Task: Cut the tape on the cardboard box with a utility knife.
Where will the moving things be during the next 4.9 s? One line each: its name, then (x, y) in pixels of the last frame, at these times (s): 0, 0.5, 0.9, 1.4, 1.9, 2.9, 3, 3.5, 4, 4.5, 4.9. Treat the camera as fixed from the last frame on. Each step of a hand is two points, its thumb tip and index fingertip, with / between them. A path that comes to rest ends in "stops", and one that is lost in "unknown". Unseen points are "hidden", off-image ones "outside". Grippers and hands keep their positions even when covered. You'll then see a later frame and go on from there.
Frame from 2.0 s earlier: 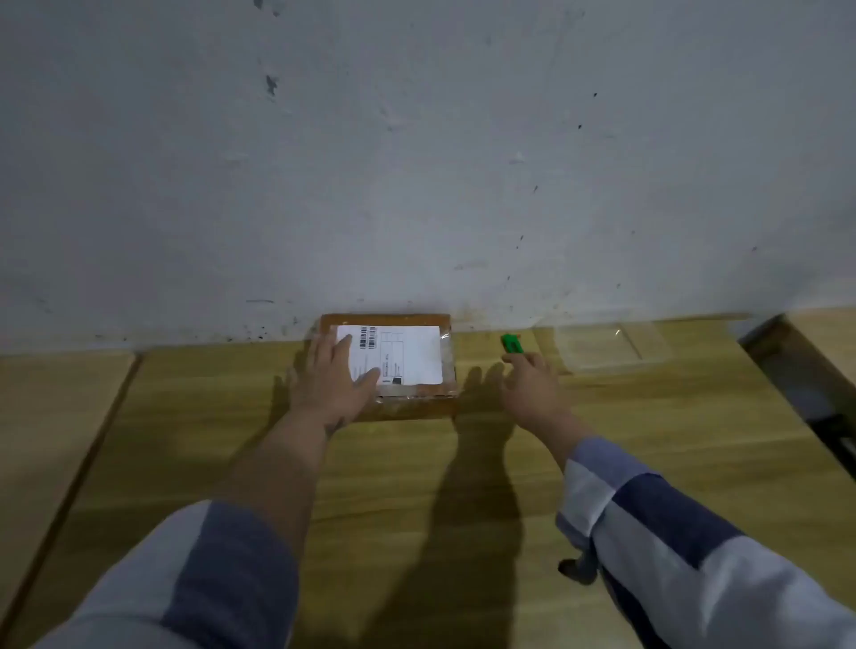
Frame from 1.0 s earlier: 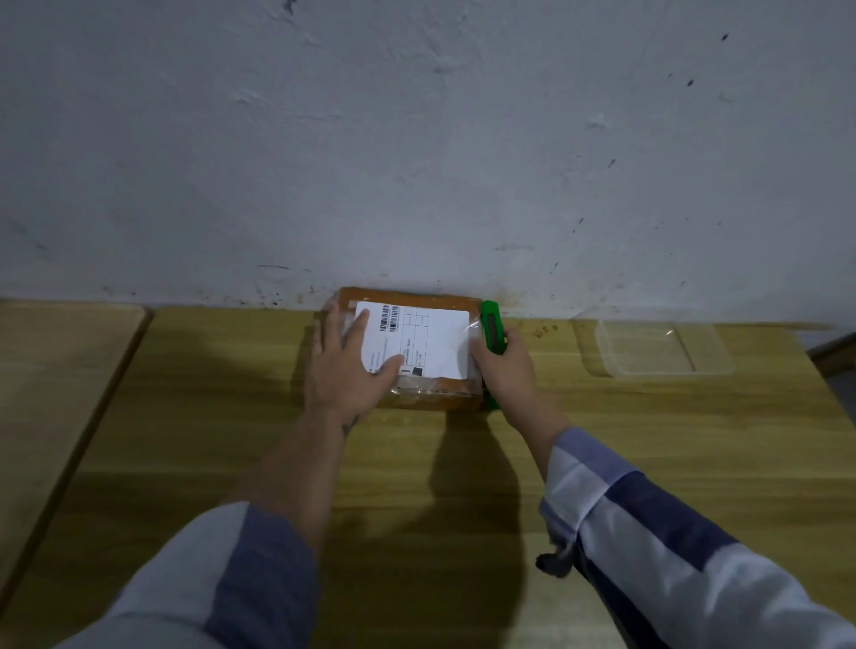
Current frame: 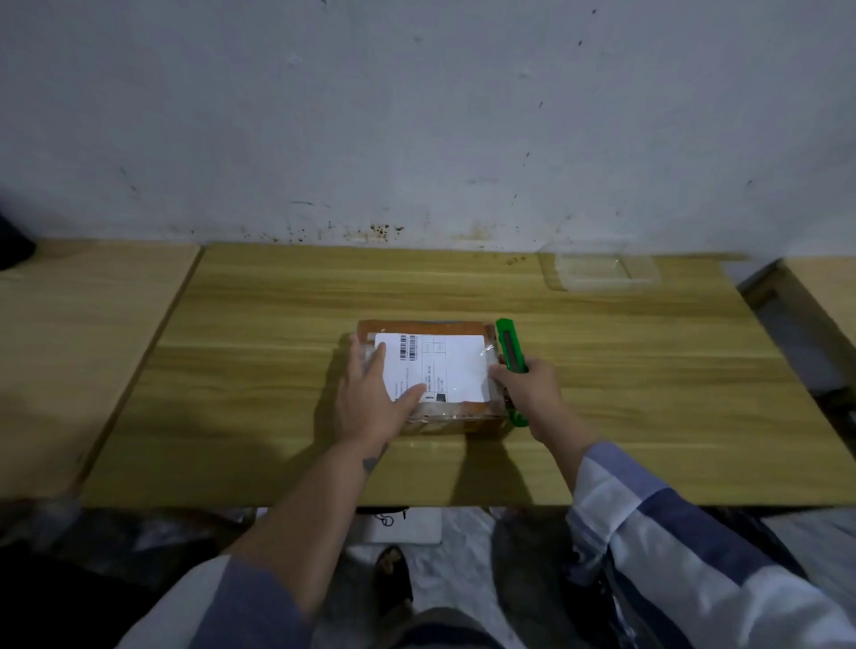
cardboard box with white label: (431, 373) (429, 380) (429, 381) (428, 379) (429, 381) (427, 379) (431, 381) (433, 377) (436, 365) (439, 362) (443, 323)
green utility knife: (512, 368) (552, 402) (538, 392) (527, 382) (527, 377) (512, 381) (516, 389) (515, 399) (557, 405) (547, 362) (535, 283)
left hand: (424, 381)/(381, 338) (464, 395)/(442, 346) (464, 399)/(442, 349) (463, 398)/(441, 348) (464, 398)/(442, 348) (480, 417)/(441, 345) (482, 418)/(444, 346) (489, 412)/(442, 343) (498, 398)/(443, 332) (456, 352)/(451, 306) (451, 321)/(435, 268)
right hand: (491, 366)/(497, 366) (542, 408)/(548, 363) (540, 407)/(544, 363) (529, 391)/(527, 356) (529, 384)/(526, 352) (521, 399)/(507, 379) (529, 410)/(511, 389) (533, 425)/(517, 386) (556, 413)/(553, 370) (487, 372)/(515, 355) (497, 303)/(500, 284)

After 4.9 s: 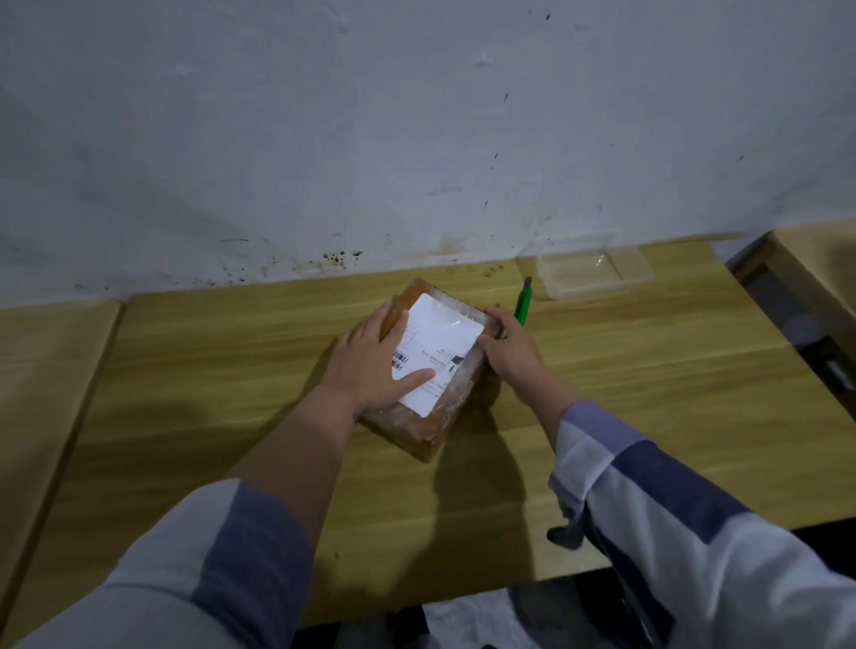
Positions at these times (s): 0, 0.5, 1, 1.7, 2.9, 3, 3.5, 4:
cardboard box with white label: (423, 365) (429, 364) (430, 377) (436, 374) (432, 359) (431, 356) (434, 360) (440, 343)
green utility knife: (523, 306) (506, 340) (508, 357) (492, 332) (524, 396) (535, 400) (558, 428) (544, 439)
left hand: (432, 367)/(404, 303) (437, 362)/(384, 314) (472, 407)/(428, 344) (489, 436)/(451, 349) (490, 401)/(444, 333) (491, 399)/(445, 331) (433, 424)/(422, 356) (449, 410)/(441, 346)
right hand: (482, 334)/(482, 309) (502, 353)/(515, 311) (513, 372)/(511, 333) (512, 351)/(494, 333) (545, 409)/(512, 386) (554, 410)/(522, 381) (569, 441)/(551, 397) (548, 450)/(548, 412)

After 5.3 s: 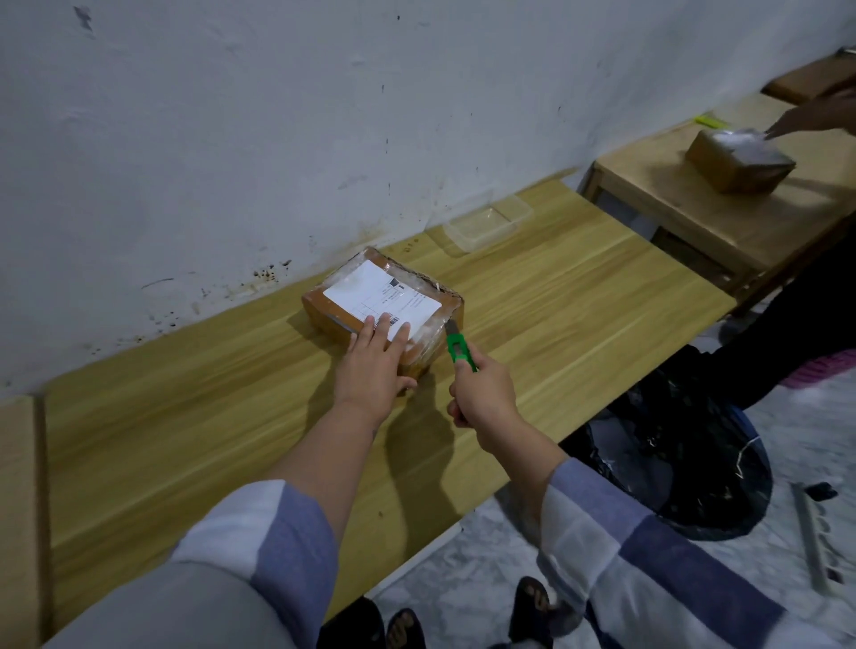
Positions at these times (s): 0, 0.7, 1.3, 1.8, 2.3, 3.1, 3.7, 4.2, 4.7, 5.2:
green utility knife: (461, 352) (450, 363) (438, 370) (454, 370) (459, 362) (458, 341) (452, 354) (446, 354) (438, 373) (452, 370)
left hand: (417, 373)/(403, 315) (418, 371)/(401, 312) (411, 368)/(399, 312) (422, 353)/(398, 312) (419, 343)/(400, 317) (418, 344)/(400, 316) (414, 371)/(401, 317) (413, 364)/(401, 315) (410, 365)/(398, 314) (426, 350)/(400, 315)
right hand: (462, 360)/(467, 336) (454, 371)/(461, 346) (442, 378)/(446, 352) (459, 378)/(464, 349) (464, 371)/(470, 343) (459, 350)/(464, 325) (454, 366)/(463, 339) (446, 367)/(456, 340) (438, 384)/(444, 355) (457, 380)/(460, 349)

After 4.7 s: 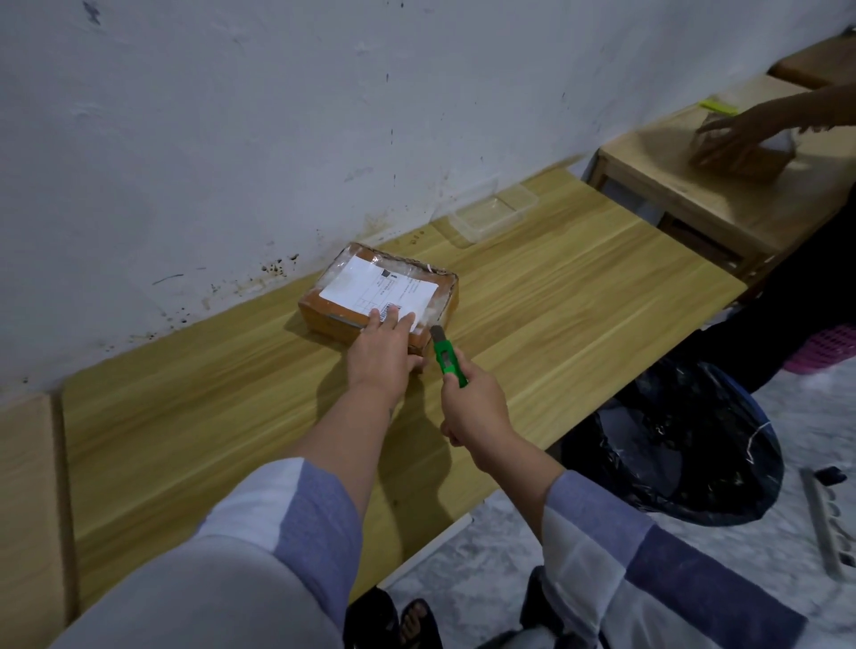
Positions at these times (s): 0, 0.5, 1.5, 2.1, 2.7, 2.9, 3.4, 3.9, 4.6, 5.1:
green utility knife: (449, 361) (463, 358) (457, 356) (454, 368) (455, 359) (453, 363) (451, 378) (508, 356) (462, 241) (426, 240)
left hand: (421, 355)/(407, 305) (436, 340)/(409, 306) (427, 330)/(409, 308) (429, 336)/(410, 305) (425, 345)/(409, 306) (425, 345)/(409, 306) (425, 347)/(410, 308) (430, 346)/(412, 307) (411, 293)/(368, 269) (413, 296)/(371, 280)
right hand: (450, 372)/(454, 344) (468, 368)/(470, 338) (461, 366)/(467, 339) (460, 379)/(463, 350) (453, 370)/(456, 340) (453, 375)/(457, 343) (454, 390)/(456, 356) (501, 337)/(499, 366) (463, 255)/(470, 257) (423, 248)/(429, 243)

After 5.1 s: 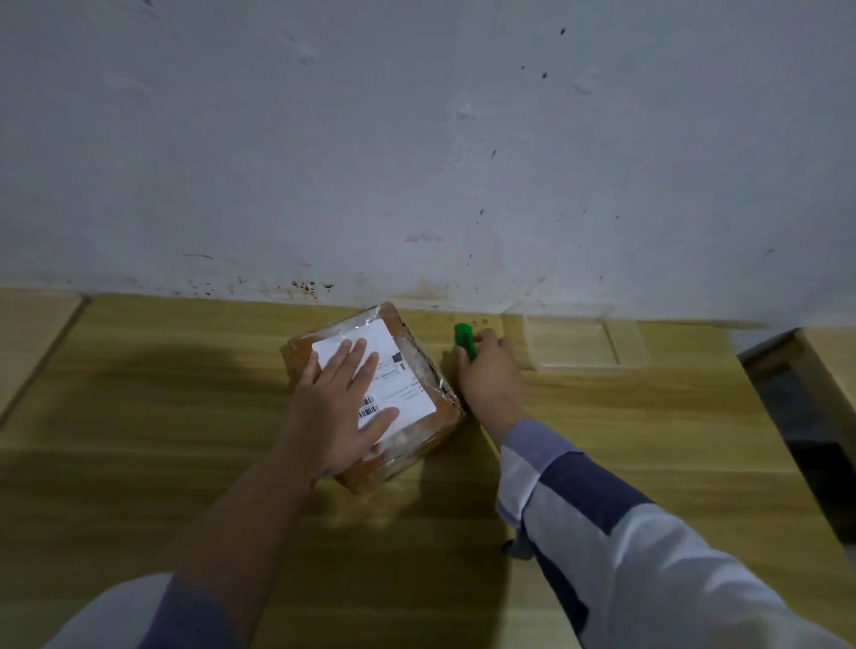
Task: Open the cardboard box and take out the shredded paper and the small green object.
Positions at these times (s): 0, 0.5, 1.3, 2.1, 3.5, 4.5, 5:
cardboard box with white label: (373, 395) (373, 392) (296, 479) (263, 532) (255, 535) (249, 558) (263, 512)
green utility knife: (465, 343) (464, 372) stops
left hand: (396, 407)/(375, 356) (393, 405)/(374, 347) (292, 549)/(283, 454) (215, 626)/(174, 481) (191, 564)/(147, 475) (167, 530)/(125, 452) (202, 442)/(113, 366)
right hand: (461, 347)/(475, 342) (383, 315)/(371, 306) (383, 483)/(394, 455) (242, 583)/(247, 552) (333, 545)/(327, 499) (326, 511)/(345, 483) (354, 420)/(360, 392)

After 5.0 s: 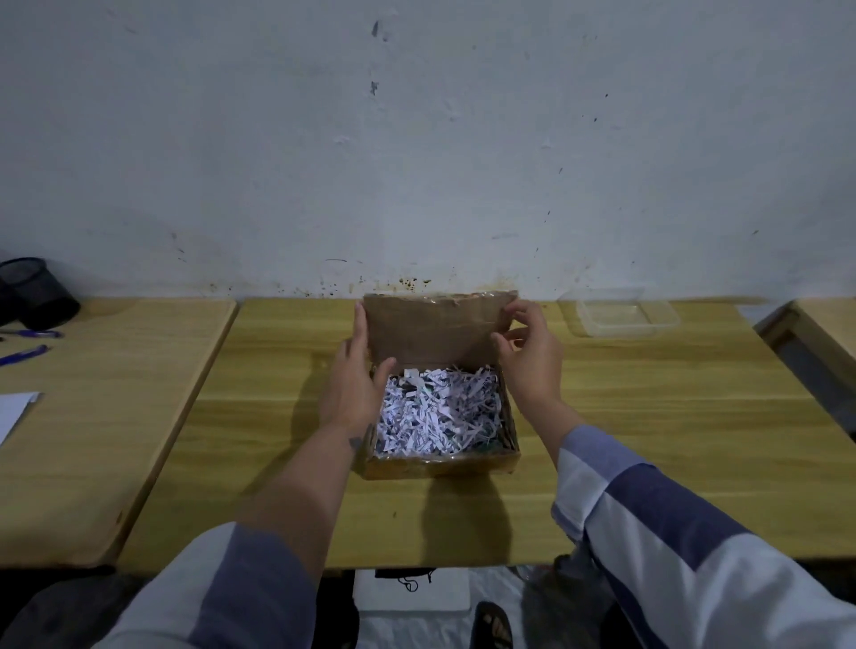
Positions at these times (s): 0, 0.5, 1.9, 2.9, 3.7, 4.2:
bunch of shredded white paper with a small green object: (440, 412) (440, 412) (440, 417) (432, 398) (663, 388) (651, 431)
left hand: (394, 355)/(350, 298) (391, 347)/(380, 301) (428, 446)/(428, 375) (424, 382)/(434, 362) (662, 382)/(672, 356) (652, 448)/(641, 380)
right hand: (495, 336)/(503, 311) (474, 340)/(486, 291) (465, 444)/(439, 376) (445, 405)/(433, 345) (692, 408)/(677, 348) (699, 458)/(674, 383)

